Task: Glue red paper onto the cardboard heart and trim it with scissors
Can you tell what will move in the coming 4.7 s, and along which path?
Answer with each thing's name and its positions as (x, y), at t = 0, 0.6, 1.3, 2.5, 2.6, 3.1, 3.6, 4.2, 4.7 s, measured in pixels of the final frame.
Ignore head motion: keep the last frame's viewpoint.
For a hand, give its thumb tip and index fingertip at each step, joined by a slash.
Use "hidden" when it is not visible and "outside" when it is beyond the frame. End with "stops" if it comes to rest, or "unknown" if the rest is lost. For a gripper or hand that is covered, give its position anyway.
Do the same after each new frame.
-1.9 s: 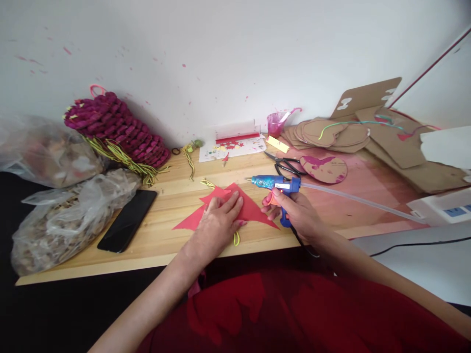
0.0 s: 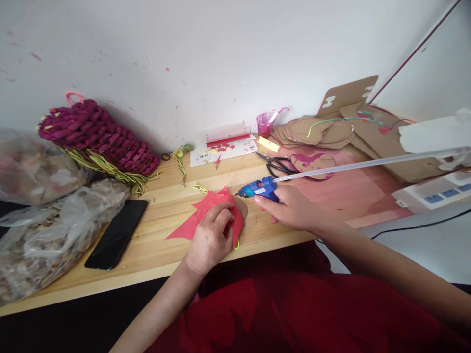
blue hot glue gun: (262, 188) (255, 189) (260, 191) (273, 202) (274, 204) (275, 208) (269, 199) (274, 205) (270, 213)
right hand: (256, 198)/(269, 210) (250, 198)/(264, 208) (256, 201)/(271, 211) (268, 212)/(289, 225) (270, 214)/(290, 226) (271, 217)/(289, 229) (266, 208)/(284, 218) (271, 215)/(291, 227) (268, 224)/(289, 234)

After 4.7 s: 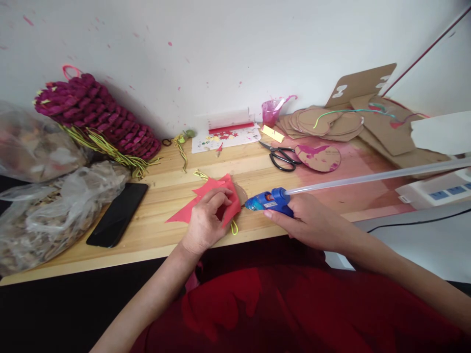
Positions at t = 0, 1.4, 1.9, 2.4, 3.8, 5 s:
blue hot glue gun: (271, 201) (273, 194) (262, 187) (279, 175) (284, 165) (283, 166)
left hand: (236, 209)/(232, 208) (234, 209)/(230, 207) (236, 207)/(232, 205) (235, 203)/(231, 200) (235, 204)/(245, 191) (235, 205)/(246, 192)
right hand: (268, 211)/(288, 222) (268, 203)/(290, 216) (259, 196)/(276, 206) (270, 186)/(280, 198) (273, 170)/(274, 185) (273, 171)/(273, 183)

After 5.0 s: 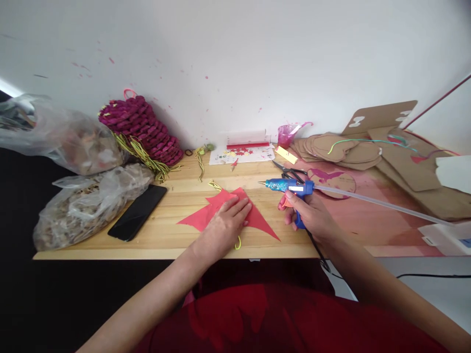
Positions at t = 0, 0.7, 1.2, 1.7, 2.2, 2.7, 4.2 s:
blue hot glue gun: (294, 187) (293, 188) (294, 188) (294, 188) (294, 188) (291, 189) (258, 189)
left hand: (243, 219)/(255, 207) (235, 226)/(257, 220) (238, 215)/(242, 201) unknown
right hand: (284, 191)/(283, 202) (284, 191)/(282, 202) (284, 192)/(282, 206) (284, 190)/(282, 207) (284, 192)/(282, 206) (281, 193)/(281, 208) (252, 195)/(263, 210)

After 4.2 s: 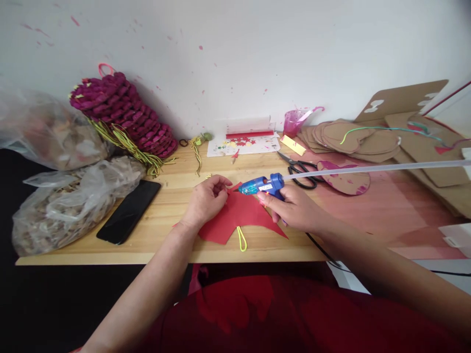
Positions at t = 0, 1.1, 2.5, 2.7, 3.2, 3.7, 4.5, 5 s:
blue hot glue gun: (264, 186) (256, 187) (302, 191) (316, 197) (343, 185) (403, 185) (409, 189) (430, 192)
left hand: (225, 193)/(231, 186) (226, 195)/(230, 185) (219, 205)/(233, 192) (220, 205)/(233, 191) (221, 206)/(237, 186) (220, 208)/(244, 183) (221, 217)/(229, 208) (231, 227)/(228, 228)
right hand: (258, 194)/(270, 210) (253, 196)/(269, 209) (289, 194)/(286, 211) (303, 196)/(293, 213) (317, 186)/(305, 196) (359, 185)/(347, 178) (369, 191)/(364, 189) (380, 196)/(377, 190)

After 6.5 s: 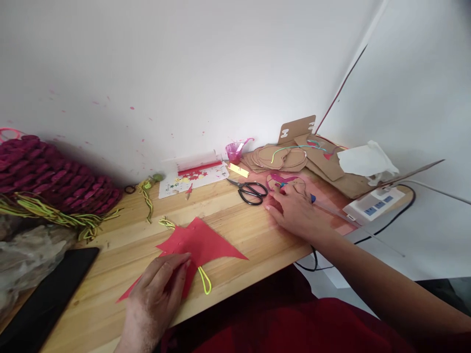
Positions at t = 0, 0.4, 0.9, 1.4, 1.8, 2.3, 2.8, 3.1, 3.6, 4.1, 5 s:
cardboard heart covered with red paper: (193, 246) (191, 247) (186, 252) (185, 254) (176, 252) (184, 204) (187, 205) (185, 191) (173, 194) (185, 203) (179, 203)
left hand: (185, 266)/(189, 259) (179, 265)/(183, 267) (163, 267)/(167, 268) (176, 282)/(155, 254) (169, 272)/(121, 244) (173, 198)/(173, 201) (163, 199)/(171, 201) (130, 189)/(140, 197) (170, 199)/(169, 193) (165, 201)/(176, 196) (184, 211)/(185, 206)
right hand: (271, 205)/(271, 195) (268, 208)/(268, 204) (271, 216)/(268, 212) (201, 237)/(212, 234) (184, 230)/(187, 217) (184, 191)/(189, 186) (188, 183)/(200, 188) (191, 169)/(195, 174) (182, 184)/(184, 183) (187, 188)/(193, 190) (185, 179)/(194, 190)

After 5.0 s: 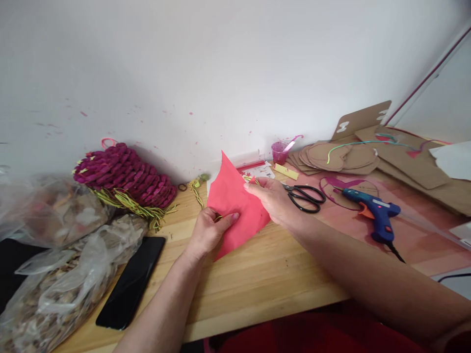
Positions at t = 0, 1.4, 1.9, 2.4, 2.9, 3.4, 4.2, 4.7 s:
cardboard heart covered with red paper: (235, 206) (222, 190) stops
left hand: (242, 215)/(239, 209) (223, 200)/(217, 190) (229, 205)/(221, 191) stops
right hand: (243, 182)/(249, 193) (248, 182)/(246, 183) (249, 184)/(248, 186) (250, 184)/(248, 189) (254, 187)/(250, 189) (253, 187)/(250, 187) stops

